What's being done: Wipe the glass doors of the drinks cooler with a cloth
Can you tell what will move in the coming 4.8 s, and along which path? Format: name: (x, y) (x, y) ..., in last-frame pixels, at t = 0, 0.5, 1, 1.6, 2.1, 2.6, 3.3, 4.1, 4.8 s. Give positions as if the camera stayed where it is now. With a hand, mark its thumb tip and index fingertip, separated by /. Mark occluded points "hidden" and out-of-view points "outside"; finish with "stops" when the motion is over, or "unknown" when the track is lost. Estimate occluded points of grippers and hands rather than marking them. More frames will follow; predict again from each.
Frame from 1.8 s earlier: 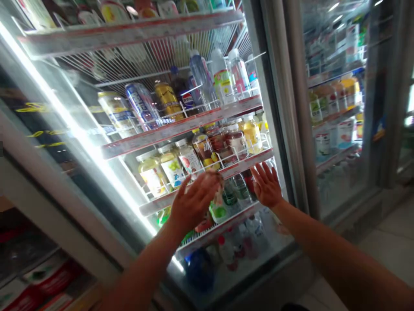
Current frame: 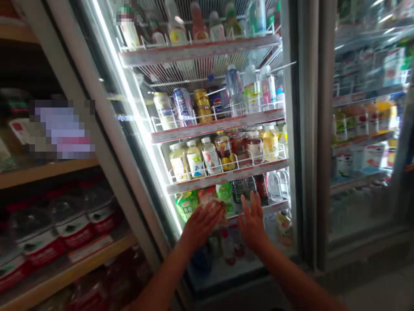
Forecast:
crumpled pale cloth: (215, 210) (193, 220) (189, 223) (217, 196) (248, 170) (248, 158) (180, 181) (217, 210) (214, 219)
left hand: (203, 215)/(216, 205) (184, 230)/(199, 219) (185, 238)/(197, 225) (215, 205)/(225, 193) (245, 176)/(259, 169) (245, 169)/(255, 161) (179, 188)/(186, 176) (217, 232)/(220, 220) (207, 215)/(202, 203)
right hand: (245, 212)/(245, 195) (233, 228)/(225, 212) (231, 250)/(218, 233) (254, 220)/(243, 205) (277, 190)/(270, 179) (266, 181)/(260, 169) (219, 199)/(209, 183) (226, 219)/(218, 205) (225, 225)/(216, 211)

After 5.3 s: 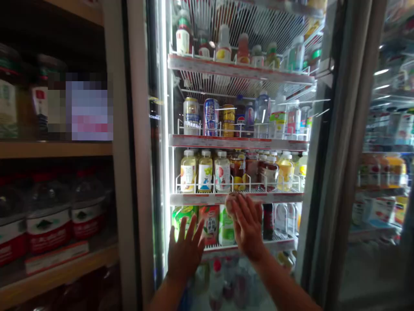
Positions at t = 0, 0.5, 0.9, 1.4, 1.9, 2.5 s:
crumpled pale cloth: (235, 206) (235, 204) (240, 200) (251, 202) (255, 203) (244, 212)
right hand: (233, 223)/(228, 208) (238, 216)/(236, 201) (242, 210)/(243, 195) (250, 213)/(250, 200) (252, 217)/(254, 203) (245, 223)/(242, 209)

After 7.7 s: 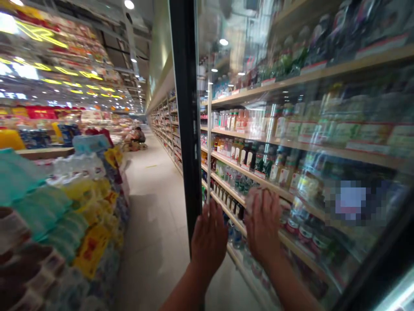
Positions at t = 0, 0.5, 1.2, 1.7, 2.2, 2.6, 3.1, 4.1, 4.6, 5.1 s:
crumpled pale cloth: (257, 198) (247, 196) (280, 190) (284, 203) (305, 195) (301, 195) (311, 179) (302, 190) (277, 198) (269, 210)
glass cooler door: (291, 151) (287, 156) (255, 153) (260, 154) (257, 154) (256, 156) (263, 162) (265, 168) (255, 182) (251, 195)
left hand: (223, 224)/(222, 207) (229, 227)/(232, 213) (230, 225)/(232, 212) (231, 222)/(232, 210) (231, 221)/(233, 210) (233, 221)/(232, 209) (234, 223)/(232, 208) (236, 225)/(231, 209) (238, 232)/(235, 215) (236, 241)/(237, 223)
right hand: (251, 214)/(259, 196) (250, 207)/(248, 191) (274, 204)/(282, 188) (286, 214)/(292, 199) (295, 208)/(305, 194) (292, 208)/(300, 194) (294, 199)/(305, 183) (294, 209)/(302, 191) (268, 221)/(274, 201) (257, 231)/(264, 210)

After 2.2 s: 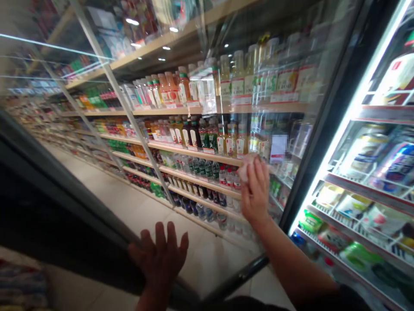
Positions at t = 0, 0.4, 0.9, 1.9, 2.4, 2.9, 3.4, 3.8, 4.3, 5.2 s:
crumpled pale cloth: (251, 168) (247, 170) (253, 149) (246, 165) (224, 186) (219, 204) (233, 212) (242, 202) (226, 196) (185, 110)
glass cooler door: (191, 134) (190, 137) (200, 142) (204, 149) (197, 171) (196, 192) (210, 162) (211, 162) (211, 146) (216, 106)
left hand: (184, 230)/(175, 225) (185, 230)/(173, 224) (187, 232)/(176, 220) (190, 233)/(177, 218) (195, 240)/(184, 223) (193, 255)/(187, 235) (193, 260)/(184, 242) (189, 256)/(180, 243) (186, 247)/(177, 236) (182, 248)/(176, 235)
right hand: (244, 185)/(250, 169) (242, 187)/(246, 171) (241, 177)/(248, 157) (243, 188)/(247, 167) (222, 214)/(220, 192) (213, 233)/(212, 208) (241, 221)/(237, 209) (240, 218)/(241, 203) (232, 203)/(231, 187) (198, 149)/(183, 103)

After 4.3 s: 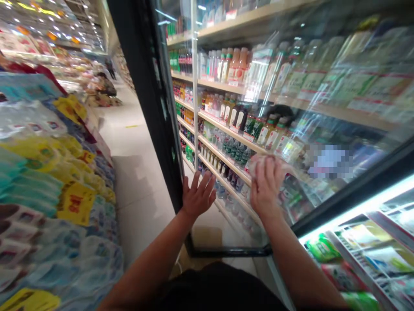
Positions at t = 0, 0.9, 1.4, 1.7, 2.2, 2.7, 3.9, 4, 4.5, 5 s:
crumpled pale cloth: (264, 166) (279, 83) (327, 96) (274, 134) (343, 115) (324, 83) (262, 96) (213, 134) (190, 129) (233, 129)
glass cooler door: (265, 125) (287, 91) (287, 100) (284, 101) (289, 105) stops
right hand: (264, 175)/(273, 159) (268, 118)/(285, 77) (284, 131)/(314, 101) (270, 154)/(278, 134) (298, 141)/(335, 117) (279, 116)/(313, 79) (234, 135)/(239, 103) (216, 148)/(208, 122) (194, 141)/(170, 115) (235, 146)/(225, 123)

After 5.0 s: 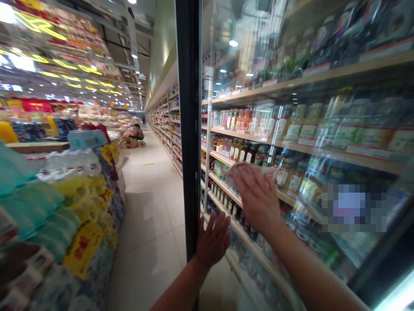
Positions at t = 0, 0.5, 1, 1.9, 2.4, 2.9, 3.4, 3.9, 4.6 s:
crumpled pale cloth: (246, 175) (321, 175) (366, 152) (331, 113) (296, 122) (299, 151) (306, 173) (250, 212) (222, 182)
glass cooler door: (291, 151) (292, 148) (292, 147) (294, 144) (294, 141) (294, 142) (295, 141) (290, 143) (252, 130)
left hand: (228, 232)/(229, 219) (228, 230)/(228, 217) (227, 229)/(227, 216) (228, 228)/(228, 215) (228, 229)/(228, 216) (228, 228)/(229, 215) (228, 228)/(228, 215) (228, 228)/(227, 216) (226, 198)/(228, 180)
right hand: (248, 189)/(239, 172) (297, 194)/(311, 177) (332, 167)/(367, 146) (321, 125)/(333, 96) (292, 138)/(295, 114) (286, 169)/(289, 149) (289, 192)/(293, 175) (250, 232)/(244, 212) (253, 246)/(268, 225)

